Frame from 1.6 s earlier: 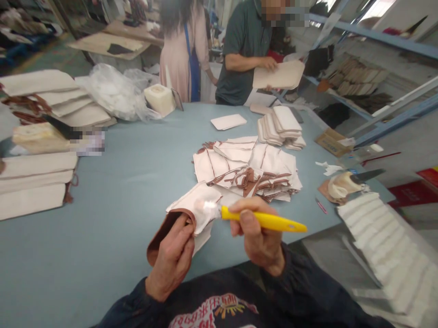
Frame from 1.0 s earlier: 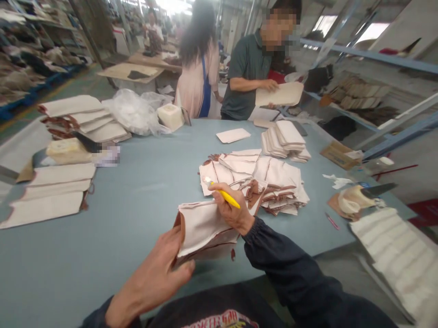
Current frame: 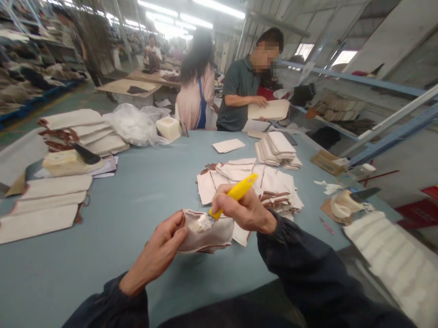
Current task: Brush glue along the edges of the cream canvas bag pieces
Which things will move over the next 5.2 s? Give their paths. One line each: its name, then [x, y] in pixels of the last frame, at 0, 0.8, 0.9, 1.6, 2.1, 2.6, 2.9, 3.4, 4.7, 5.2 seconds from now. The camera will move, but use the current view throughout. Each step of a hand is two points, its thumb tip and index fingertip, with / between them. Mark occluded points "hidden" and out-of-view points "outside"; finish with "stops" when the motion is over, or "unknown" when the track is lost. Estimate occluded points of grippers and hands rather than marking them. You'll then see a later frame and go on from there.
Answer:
yellow-handled glue brush: [229, 199] [232, 199] [237, 207] [239, 247] [219, 240] [212, 268] [218, 222] [227, 209] [193, 218] [185, 219]
cream canvas bag piece with brown trim: [205, 231] [207, 233] [207, 228] [194, 215] [192, 217] [191, 221] [194, 219] [198, 235] [164, 242] [125, 264]
left hand: [192, 224]/[193, 230] [197, 229]/[198, 244] [197, 231]/[198, 245] [192, 235]/[198, 241] [193, 239]/[200, 242] [195, 245]/[200, 242] [192, 245]/[203, 239] [195, 237]/[195, 229] [165, 257]/[163, 274] [95, 261]/[109, 255]
right hand: [213, 197]/[213, 213] [226, 192]/[214, 203] [227, 200]/[219, 209] [221, 235]/[214, 244] [212, 232]/[211, 246] [205, 254]/[204, 267] [211, 210]/[209, 227] [213, 207]/[213, 217] [189, 210]/[189, 226] unknown

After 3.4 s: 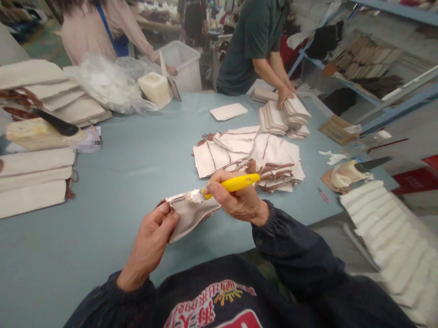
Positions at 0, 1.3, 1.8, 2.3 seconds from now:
yellow-handled glue brush: [222, 188] [177, 201] [173, 199] [170, 198]
cream canvas bag piece with brown trim: [190, 214] [150, 224] [112, 245] [109, 220]
left hand: [186, 216]/[187, 207] [153, 239]/[152, 256] [74, 246]/[94, 236] [73, 203]/[76, 208]
right hand: [203, 186]/[204, 197] [169, 193]/[175, 209] unknown

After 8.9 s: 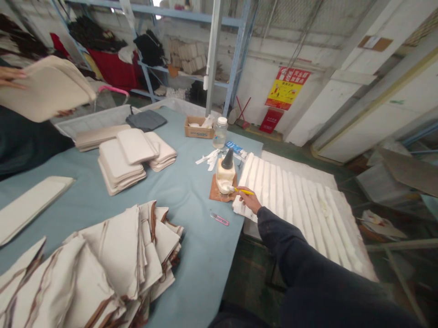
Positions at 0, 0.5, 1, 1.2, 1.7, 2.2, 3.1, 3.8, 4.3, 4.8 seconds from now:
yellow-handled glue brush: [240, 190] [238, 211] [233, 248] outside hidden hidden hidden hidden hidden hidden
cream canvas bag piece with brown trim: [19, 272] outside outside hidden hidden hidden hidden hidden hidden hidden

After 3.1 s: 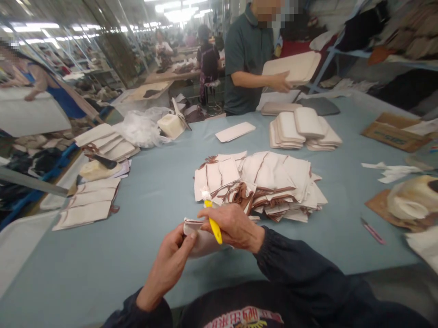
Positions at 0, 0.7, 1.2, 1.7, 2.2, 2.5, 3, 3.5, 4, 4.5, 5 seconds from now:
yellow-handled glue brush: [212, 219] [151, 240] [131, 258] [147, 287] [194, 272] [172, 265] [170, 275] [174, 264] [174, 220] [180, 225] [183, 216]
cream canvas bag piece with brown trim: [204, 240] [156, 267] [147, 282] [149, 284] [153, 258] [159, 250] [167, 251] [162, 252] [161, 258] [167, 266] [161, 262]
left hand: [198, 231]/[203, 232] [144, 258]/[162, 236] [130, 273]/[154, 248] [132, 275]/[158, 245] [154, 268]/[159, 285] [156, 272]/[170, 274] [161, 278]/[168, 289] [159, 277]/[166, 284] [167, 281]/[173, 293] [167, 296]/[179, 304] [159, 260]/[167, 259]
right hand: [202, 225]/[200, 218] [143, 235]/[142, 240] [121, 260]/[126, 257] [124, 300]/[130, 285] [191, 266]/[184, 263] [164, 257]/[167, 262] [163, 258]/[169, 270] [163, 253]/[170, 267] [171, 219]/[180, 233] [175, 228]/[173, 225] [178, 219]/[172, 219]

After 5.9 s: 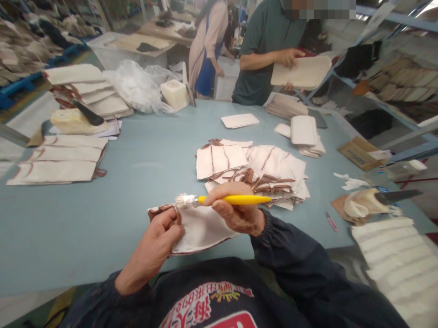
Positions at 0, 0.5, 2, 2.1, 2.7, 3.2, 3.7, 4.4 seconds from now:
yellow-handled glue brush: [222, 200] [243, 212] [218, 205] [212, 199] [194, 203] [226, 184] [212, 185] [238, 176]
cream canvas bag piece with brown trim: [198, 226] hidden [180, 213] [180, 213] [174, 222] [183, 217] [202, 224] [196, 213]
right hand: [210, 204]/[201, 207] [225, 213]/[222, 214] [206, 201]/[210, 217] [201, 194]/[212, 212] [184, 207]/[199, 221] [219, 183]/[214, 184] [204, 187]/[199, 186] [231, 170]/[221, 182]

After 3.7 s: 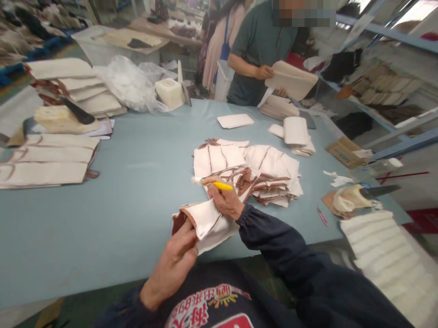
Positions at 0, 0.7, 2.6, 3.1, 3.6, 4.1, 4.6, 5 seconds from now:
yellow-handled glue brush: [215, 184] [246, 174] [226, 214] [232, 203] [244, 217] [242, 210] [240, 183] [235, 219]
cream canvas bag piece with brown trim: [207, 223] [201, 212] [197, 203] [199, 208] [199, 204] stops
left hand: [196, 244]/[209, 234] [193, 213]/[198, 205] [207, 215]/[202, 221] [204, 210]/[200, 225] unknown
right hand: [208, 186]/[201, 185] [240, 168]/[229, 181] [209, 215]/[213, 214] [221, 205]/[213, 207] [230, 211]/[224, 220] [229, 204]/[223, 215] [229, 179]/[229, 191] [222, 217]/[220, 226]

